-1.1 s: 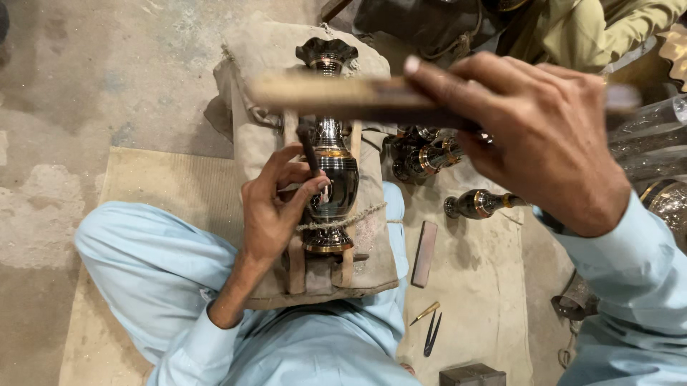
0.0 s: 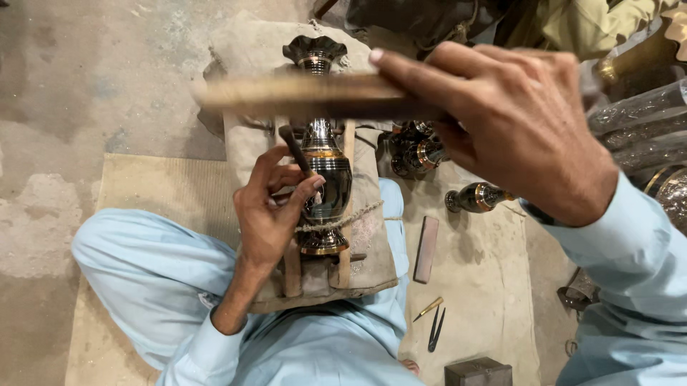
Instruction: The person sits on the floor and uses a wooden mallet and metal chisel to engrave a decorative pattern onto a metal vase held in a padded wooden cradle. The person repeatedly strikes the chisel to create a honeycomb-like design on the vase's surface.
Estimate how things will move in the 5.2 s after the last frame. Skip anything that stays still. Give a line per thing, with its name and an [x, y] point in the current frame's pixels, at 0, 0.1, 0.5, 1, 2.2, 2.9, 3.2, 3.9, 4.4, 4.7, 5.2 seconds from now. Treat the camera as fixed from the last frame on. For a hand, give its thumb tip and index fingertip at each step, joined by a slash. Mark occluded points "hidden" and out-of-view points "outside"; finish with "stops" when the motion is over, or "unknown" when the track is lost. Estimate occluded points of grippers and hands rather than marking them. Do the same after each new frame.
flat wooden mallet stick: [392, 96] [377, 89] [388, 98] [408, 116] [424, 172] [461, 197] [434, 215] [435, 198] [473, 175] [429, 153] [404, 81]
dark metal chisel: [299, 155] [307, 157] [317, 156] [332, 163] [339, 173] [363, 193] [357, 200] [359, 173] [361, 176] [347, 165] [314, 158]
left hand: [317, 177]/[292, 146] [320, 178]/[296, 144] [325, 183]/[310, 145] [327, 189]/[328, 150] [327, 191]/[339, 160] [335, 202]/[367, 187] [332, 206]/[372, 190] [336, 193]/[363, 162] [336, 194]/[362, 167] [332, 185]/[346, 150] [320, 180]/[306, 145]
right hand: [431, 112]/[392, 51] [438, 122]/[400, 67] [445, 145]/[427, 82] [453, 171]/[442, 113] [457, 207]/[454, 156] [460, 219]/[469, 190] [461, 221]/[471, 201] [453, 221]/[445, 180] [474, 203]/[483, 162] [476, 171]/[471, 127] [462, 119]/[427, 71]

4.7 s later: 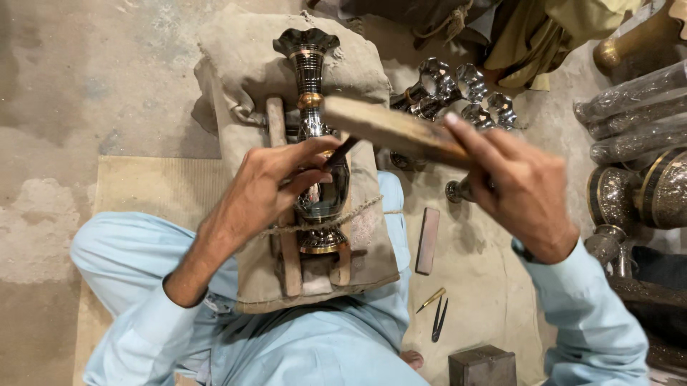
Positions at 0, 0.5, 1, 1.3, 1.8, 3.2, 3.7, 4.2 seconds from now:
flat wooden mallet stick: [424, 139] [394, 65] [362, 60] [413, 80] [288, 54] [383, 106] [390, 117] [413, 127]
dark metal chisel: [338, 155] [304, 150] [269, 154] [275, 153] [268, 164] [309, 156] [323, 160] [337, 161]
left hand: [324, 177]/[337, 140] [311, 172]/[295, 136] [298, 171]/[268, 150] [299, 174]/[269, 149] [301, 176]/[264, 156] [319, 179]/[300, 142] [324, 184]/[315, 146] [329, 181]/[330, 143]
right hand: [474, 157]/[468, 111] [457, 103]/[417, 52] [426, 82]/[357, 37] [424, 82]/[356, 33] [387, 78]/[316, 10] [440, 111]/[400, 58] [448, 125]/[419, 74] [470, 155]/[445, 101]

